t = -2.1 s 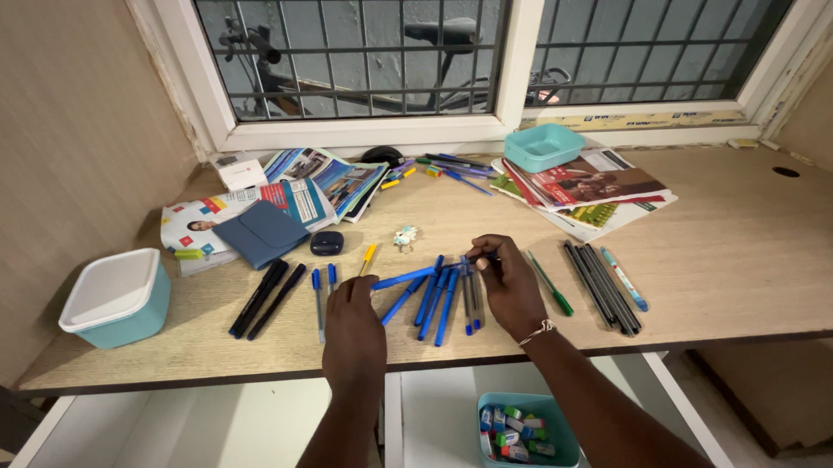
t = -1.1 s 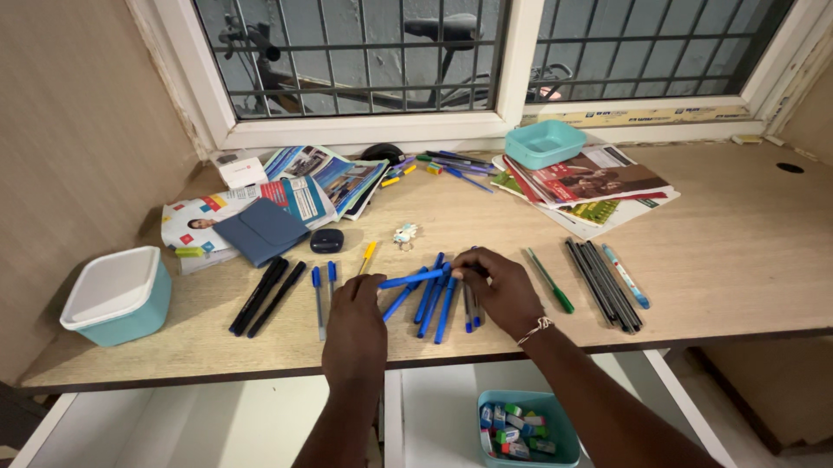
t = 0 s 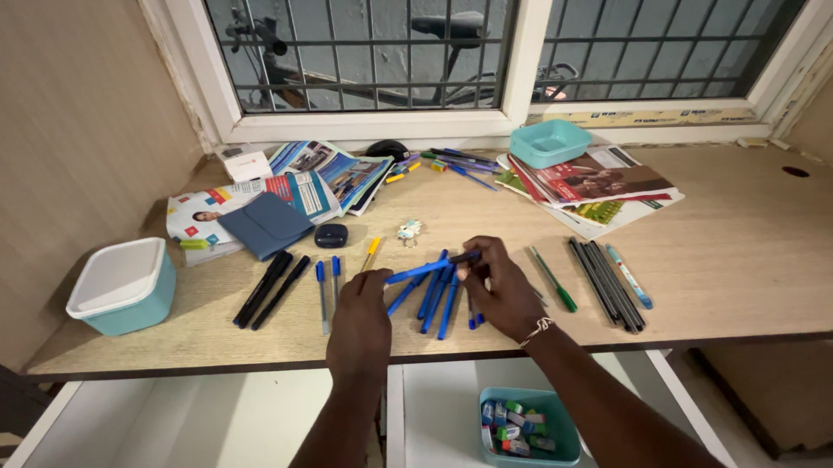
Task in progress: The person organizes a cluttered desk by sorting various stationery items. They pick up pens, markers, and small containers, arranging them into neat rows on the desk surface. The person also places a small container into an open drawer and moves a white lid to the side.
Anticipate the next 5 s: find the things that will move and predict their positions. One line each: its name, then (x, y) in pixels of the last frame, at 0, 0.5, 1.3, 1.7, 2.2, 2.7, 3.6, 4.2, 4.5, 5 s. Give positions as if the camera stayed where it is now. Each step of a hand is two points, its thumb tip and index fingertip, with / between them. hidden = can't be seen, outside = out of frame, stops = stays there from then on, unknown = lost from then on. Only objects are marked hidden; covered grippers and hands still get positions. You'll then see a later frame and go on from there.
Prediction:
solid blue pen: (428, 268) (426, 273) (423, 272) (425, 276) (427, 279) (436, 270) (458, 353) (471, 356) (470, 364) (468, 356)
left hand: (374, 298)/(385, 275) (373, 300)/(383, 277) (373, 299)/(383, 276) (372, 301)/(382, 276) (374, 305)/(387, 277) (391, 314)/(396, 286) (427, 362)/(432, 341) (439, 374)/(449, 349) (449, 371)/(458, 350) (433, 371)/(446, 347)
right hand: (462, 269)/(466, 251) (469, 258)/(470, 262) (460, 267)/(468, 262) (460, 268)/(466, 269) (463, 263)/(477, 282) (510, 308)/(520, 280) (496, 359)/(494, 350) (511, 361)/(503, 346) (492, 376)/(488, 357) (504, 366)/(500, 348)

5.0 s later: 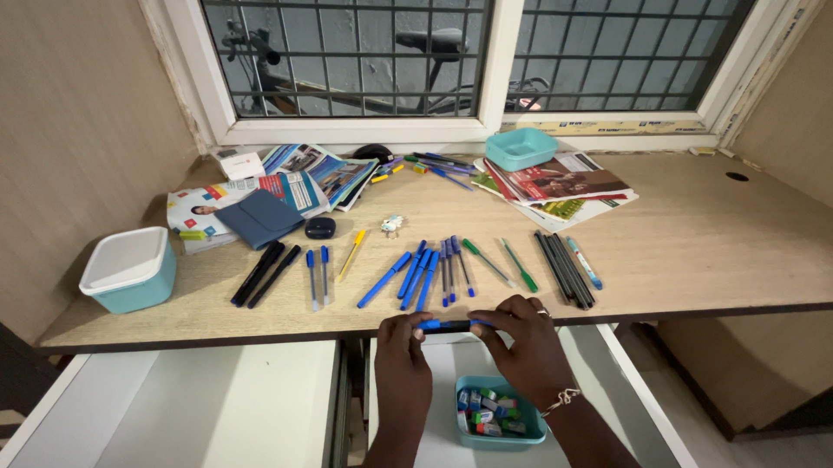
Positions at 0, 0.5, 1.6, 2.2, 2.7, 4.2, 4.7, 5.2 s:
solid blue pen: (446, 324) (451, 329) (404, 258) (406, 251) hidden hidden hidden hidden
solid blue pen: (384, 279) (384, 279) hidden (397, 255) hidden hidden hidden hidden
left hand: (416, 337)/(428, 316) (431, 343)/(446, 320) (403, 248)/(391, 252) (427, 283)/(397, 273) (435, 282)/(423, 237) (400, 244)/(395, 227) (404, 239)/(402, 222) (396, 215)/(399, 211)
right hand: (477, 331)/(474, 317) (470, 337)/(464, 320) (451, 336)/(467, 294) (452, 339)/(461, 299) (453, 340)/(461, 302) (460, 213)/(460, 198) (445, 205)/(449, 189) (446, 194)/(449, 182)

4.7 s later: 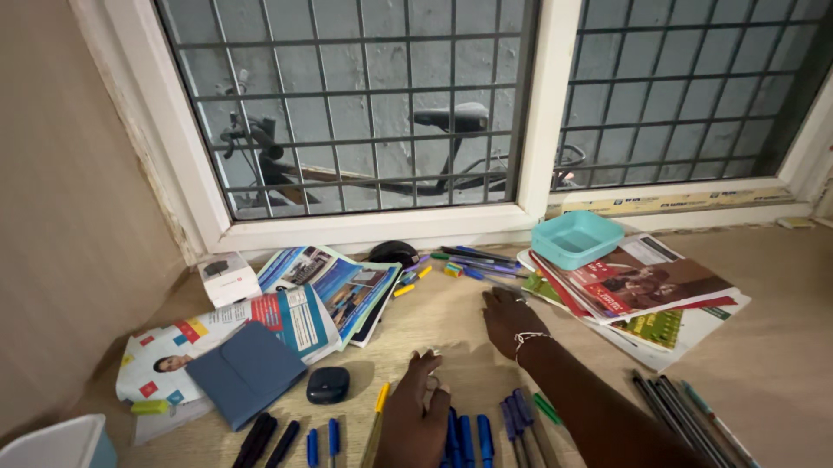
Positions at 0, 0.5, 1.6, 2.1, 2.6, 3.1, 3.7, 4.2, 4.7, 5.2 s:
clear pen with blue cap: (483, 278) (480, 277) (484, 281) (483, 282) (486, 281) (483, 280) (487, 284) (485, 283) (484, 286) (500, 322)
pair of purple-capped pens: (406, 274) (406, 274) (406, 274) (406, 274) (421, 274) (423, 282) (430, 289) (420, 300) (317, 329) (208, 411)
yellow-capped pen: hidden hidden (436, 258) (436, 258) (449, 272) (453, 288) (455, 302) stops
black pen: hidden hidden hidden hidden (409, 291) (413, 306) (417, 325) stops
blue brochures: (333, 287) (333, 287) (317, 276) (325, 285) stops
left hand: (442, 392)/(438, 362) (431, 363)/(434, 354) (409, 308)/(377, 281) (422, 313)/(397, 296) (425, 301)/(381, 263) (447, 324)/(415, 295) (408, 308)/(403, 307) (400, 310)/(397, 310) (301, 362)/(295, 366) (210, 457)/(203, 463)
right hand: (486, 317)/(489, 294) (490, 310)/(492, 291) (489, 310)/(490, 294) (489, 311)/(489, 294) (492, 310)/(491, 294) (490, 309)/(489, 292) (492, 309)/(491, 294) (491, 309)/(490, 296) (491, 308)/(487, 300) (506, 332)/(501, 329)

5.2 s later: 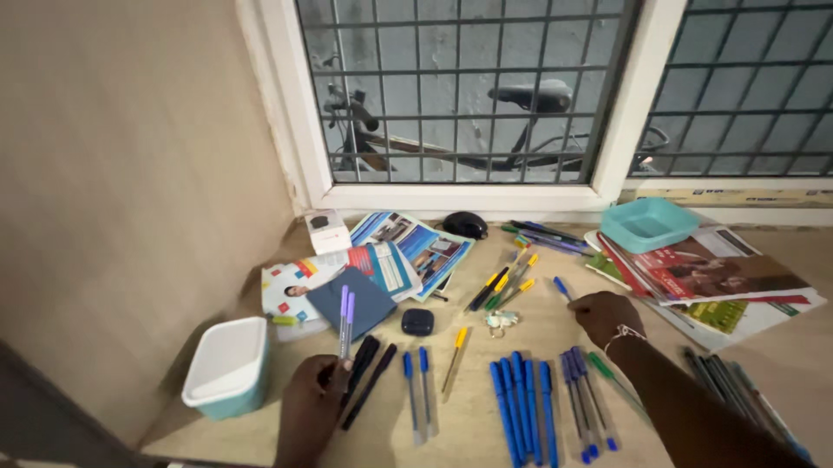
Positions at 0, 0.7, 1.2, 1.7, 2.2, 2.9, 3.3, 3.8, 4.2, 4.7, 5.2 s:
clear pen with blue cap: (569, 298) (508, 343) (427, 403) (435, 391) (435, 388) (431, 388) (442, 404) stops
pair of purple-capped pens: (345, 328) (354, 340) (355, 341) (348, 345) (352, 353) (321, 389) stops
left hand: (346, 359)/(339, 364) (355, 367)/(346, 375) (356, 370)/(347, 380) (353, 376)/(344, 382) (349, 387)/(343, 391) (313, 413)/(304, 417) (311, 396)/(300, 407) (321, 402)/(302, 405) (318, 401)/(299, 403) (315, 399)/(299, 402) (313, 396)/(299, 401)
right hand: (574, 307)/(569, 304) (430, 425)/(426, 412) (418, 433)/(419, 413) (404, 435)/(418, 387) (404, 437)/(421, 388) (401, 433)/(427, 379) (401, 434)/(427, 377) (400, 428)/(436, 374) (411, 413)/(454, 376) (423, 409)/(455, 378) (612, 422)/(619, 387)

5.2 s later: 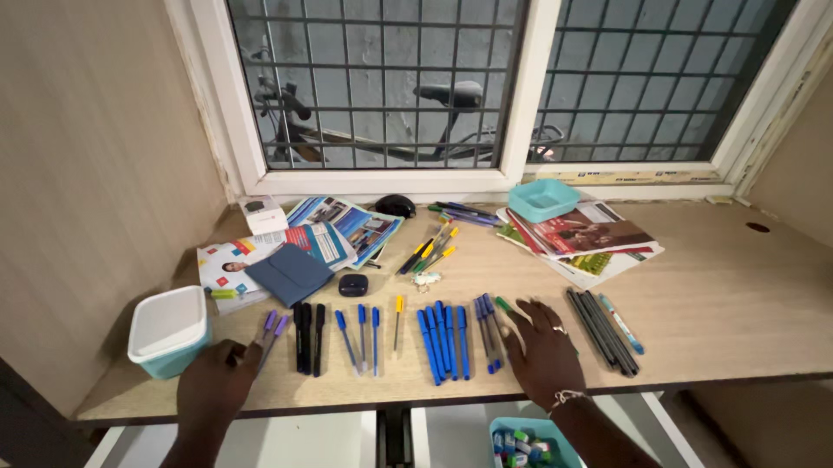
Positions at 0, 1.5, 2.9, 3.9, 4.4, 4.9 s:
yellow-capped pen: (414, 256) (408, 260) (392, 331) stops
yellow-capped pen: (436, 239) (436, 239) (436, 239) (436, 242) (437, 230) (392, 271)
left hand: (259, 348)/(245, 357) (396, 277)/(390, 274) (406, 294)/(386, 291) (418, 251)/(412, 254) (419, 233)/(412, 235) (384, 246)/(382, 255)

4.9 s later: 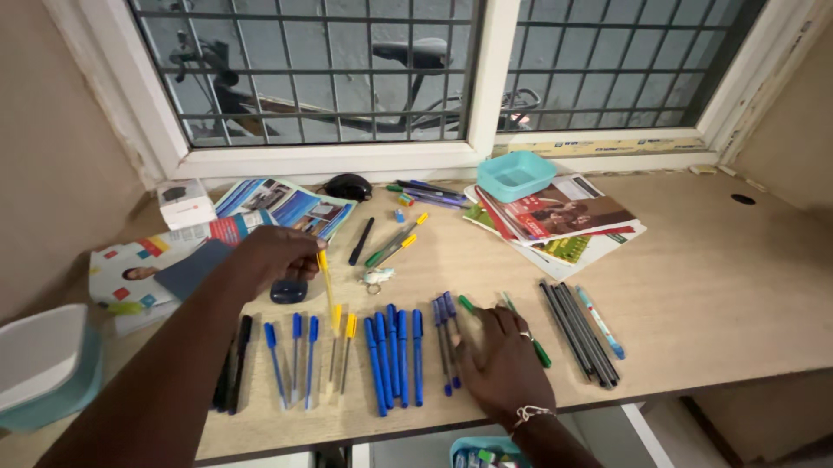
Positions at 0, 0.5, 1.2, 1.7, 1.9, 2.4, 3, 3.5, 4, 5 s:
yellow-capped pen: (327, 277) (336, 330) (341, 348) (341, 348) (341, 348) (341, 348) (341, 348) (341, 348) (341, 348) hidden
yellow-capped pen: (396, 251) (396, 251) (396, 251) (396, 251) (396, 251) (406, 245) (372, 244) (338, 332) (335, 342) hidden
left hand: (321, 244)/(321, 253) (340, 289)/(338, 292) (339, 305)/(337, 307) (371, 265)/(369, 265) (385, 256)/(386, 259) (385, 252)/(385, 252) (361, 261)/(358, 262) (330, 344)/(327, 343) (336, 358)/(331, 358) (404, 253)/(401, 245)

